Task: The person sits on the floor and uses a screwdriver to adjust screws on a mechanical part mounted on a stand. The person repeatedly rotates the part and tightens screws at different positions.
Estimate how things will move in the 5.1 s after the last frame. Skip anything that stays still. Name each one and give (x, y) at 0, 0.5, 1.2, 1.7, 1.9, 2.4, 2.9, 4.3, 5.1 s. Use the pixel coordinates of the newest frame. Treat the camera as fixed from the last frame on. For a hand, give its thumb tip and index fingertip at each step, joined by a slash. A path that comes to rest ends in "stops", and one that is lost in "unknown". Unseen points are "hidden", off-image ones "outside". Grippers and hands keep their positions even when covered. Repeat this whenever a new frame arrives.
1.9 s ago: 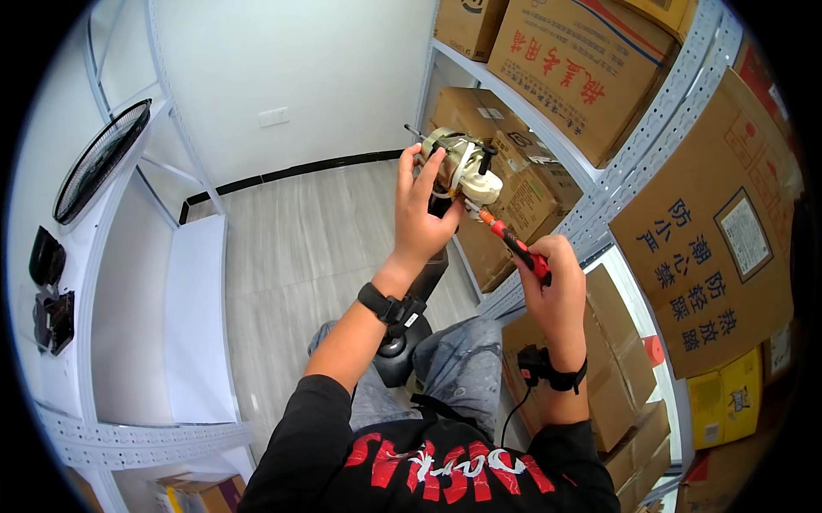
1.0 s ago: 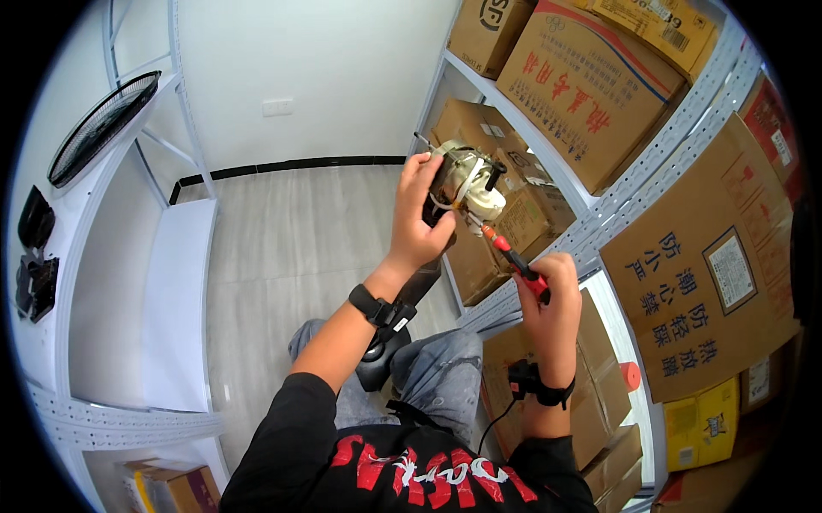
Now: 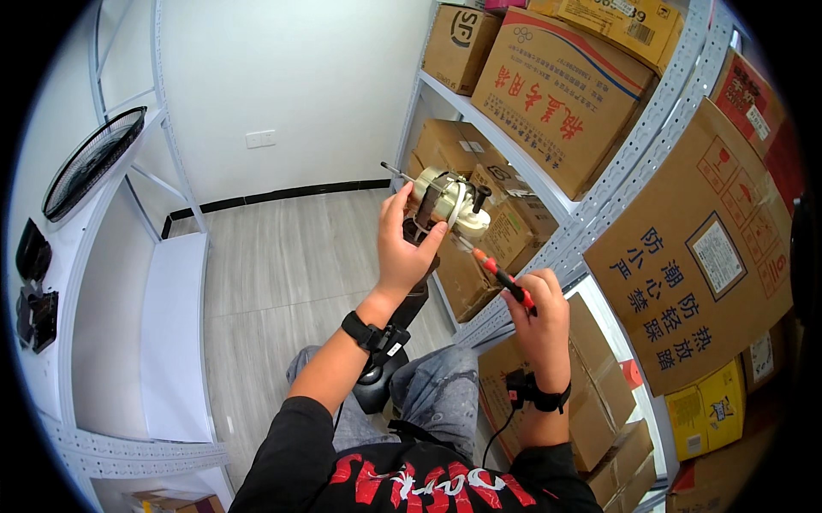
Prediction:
red and black screwdriver: (496, 269) (497, 263) (497, 262) (493, 262) (496, 262) (492, 264) (475, 271) (477, 268) (483, 270)
left hand: (440, 225)/(412, 183) (438, 224)/(409, 182) (435, 221)/(406, 181) (432, 224)/(402, 181) (433, 230)/(404, 181) (439, 231)/(403, 182) (430, 226)/(398, 178) (435, 228)/(398, 180) (438, 239)/(425, 219)
right hand: (501, 293)/(517, 284) (506, 278)/(520, 270) (505, 273)/(516, 261) (498, 274)/(509, 261) (500, 278)/(511, 264) (495, 280)/(505, 266) (478, 284)/(482, 271) (479, 282)/(485, 271) (488, 284)/(492, 276)

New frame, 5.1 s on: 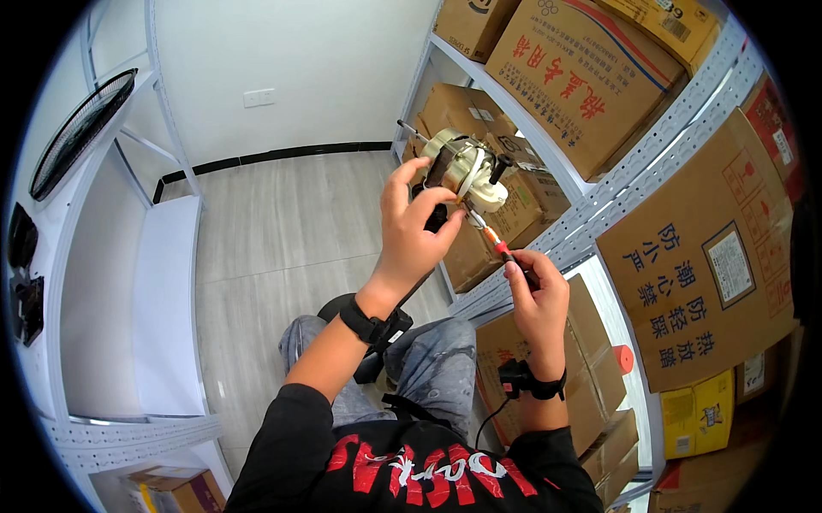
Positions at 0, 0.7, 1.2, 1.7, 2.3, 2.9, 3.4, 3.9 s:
red and black screwdriver: (502, 249) (502, 248) (494, 244) (493, 248) (494, 248) (483, 246) (477, 241) (486, 244)
fan motor on black stand: (462, 171) (462, 170) (458, 166) (459, 169) (458, 168) (454, 167) (448, 164) (445, 166)
left hand: (456, 211)/(445, 189) (455, 205)/(448, 199) (448, 200)/(440, 193) (447, 202)/(441, 194) (444, 202)/(438, 190) (441, 199)/(434, 192) (435, 193)/(428, 186) (412, 174)/(391, 137)
right hand: (507, 264)/(511, 256) (507, 265)/(514, 253) (496, 265)/(504, 248) (496, 271)/(506, 250) (499, 274)/(505, 253) (487, 275)/(490, 252) (479, 263)/(483, 246) (491, 265)/(497, 250)

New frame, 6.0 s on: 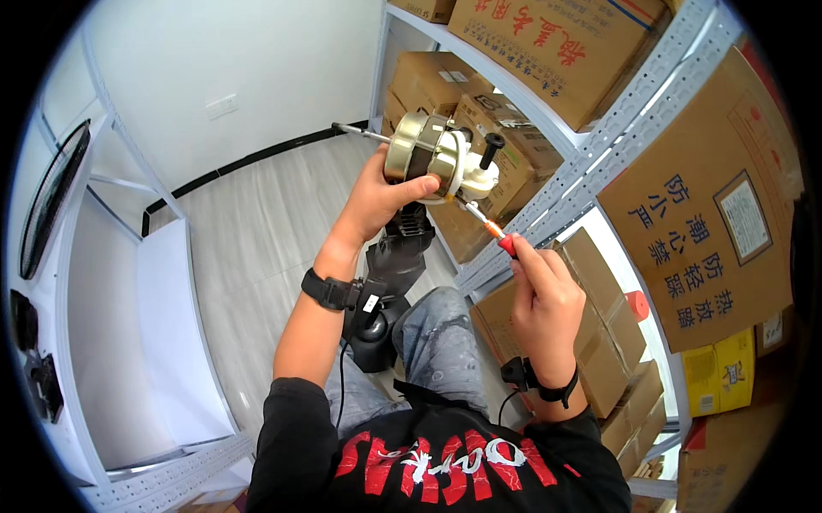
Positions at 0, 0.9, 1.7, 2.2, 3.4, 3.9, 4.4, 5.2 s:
red and black screwdriver: (506, 242) (506, 275) (500, 295) (485, 269) (474, 266) (455, 266) (457, 266) (485, 283)
fan motor on black stand: (439, 156) (422, 179) (391, 205) (381, 186) (384, 158) (408, 174) stops
left hand: (436, 181)/(428, 149) (405, 203)/(408, 167) (374, 240)/(372, 190) (358, 213)/(367, 176) (332, 168)/(339, 150) (379, 200)/(383, 172) (396, 204)/(384, 201) (397, 206)/(394, 200)
right hand: (517, 265)/(515, 237) (510, 292)/(523, 289) (507, 309)/(520, 301) (497, 290)/(501, 272) (477, 296)/(490, 252) (467, 292)/(467, 258) (469, 300)/(470, 273) (499, 310)/(503, 287)

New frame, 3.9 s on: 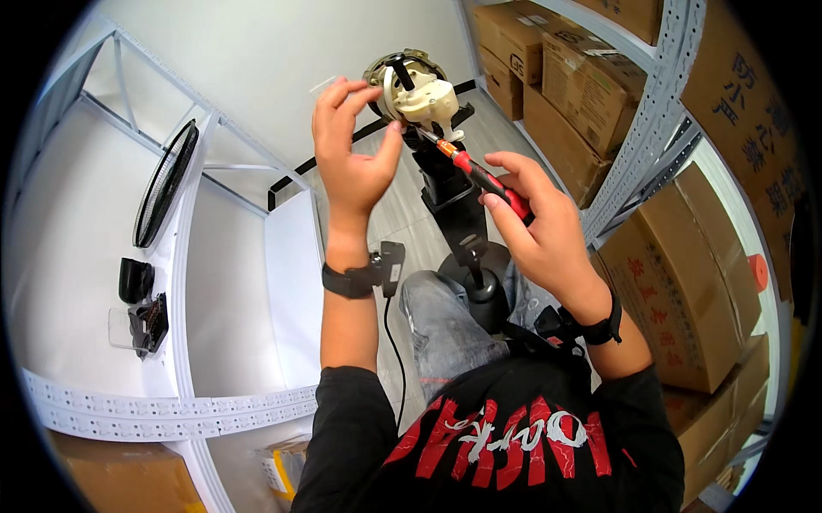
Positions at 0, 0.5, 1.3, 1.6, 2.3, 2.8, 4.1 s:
red and black screwdriver: (475, 172) (473, 170) (515, 189) (528, 195) (531, 199) (529, 202) (477, 168)
left hand: (392, 121)/(380, 96) (419, 124)/(407, 124) (418, 125)/(405, 118) (420, 125)/(411, 118) (396, 130)/(396, 122) (407, 133)/(403, 127) (410, 131)/(397, 128)
right hand: (492, 200)/(491, 163) (493, 208)/(493, 177) (539, 224)/(537, 193) (550, 230)/(548, 199) (554, 232)/(553, 203) (553, 235)/(552, 206) (502, 204)/(496, 175)

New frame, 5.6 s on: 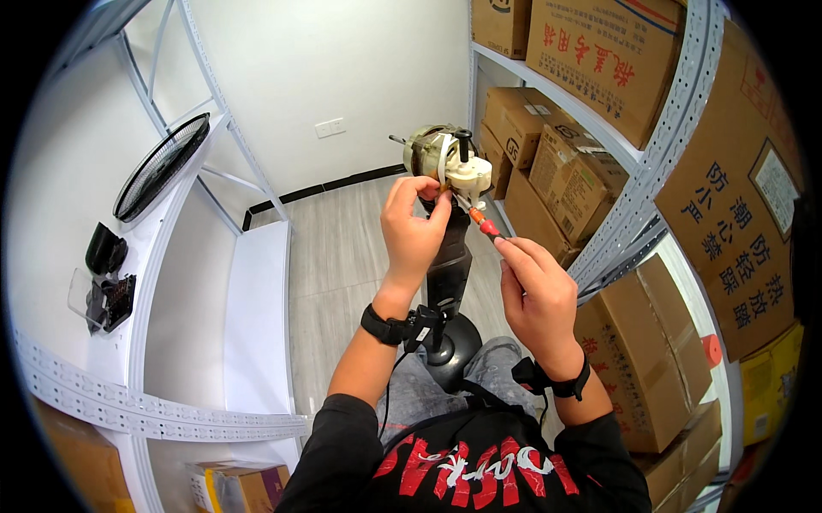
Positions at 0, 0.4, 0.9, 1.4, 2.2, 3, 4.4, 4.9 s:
red and black screwdriver: (491, 230) (496, 222) (489, 227) (471, 229) (442, 237) (475, 227) (486, 216) (501, 210)
right hand: (509, 265)/(502, 242) (512, 251)/(512, 227) (496, 256)/(500, 242) (473, 268)/(473, 250) (436, 295)/(439, 284) (481, 268)/(468, 256) (496, 236)/(489, 212) (509, 229)/(521, 215)

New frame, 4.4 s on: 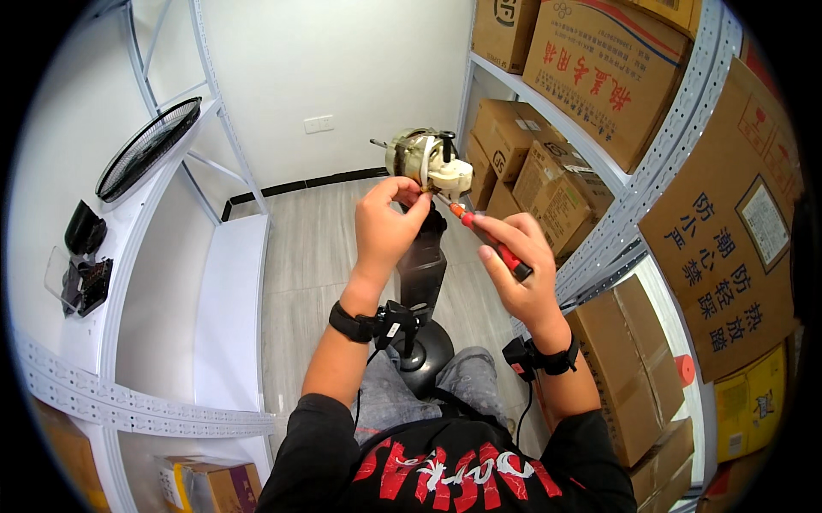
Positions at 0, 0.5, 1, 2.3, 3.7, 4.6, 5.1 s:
red and black screwdriver: (478, 228) (492, 224) (482, 230) (500, 236) stops
fan motor on black stand: (428, 162) (434, 161) (430, 161) (444, 168) stops
left hand: (425, 194)/(418, 190) (435, 196)/(427, 191) (431, 194)/(423, 189) (445, 204)/(435, 201) stops
right hand: (486, 249)/(481, 225) (498, 243)/(512, 230) (482, 242)/(494, 232) (500, 249)/(507, 239) stops

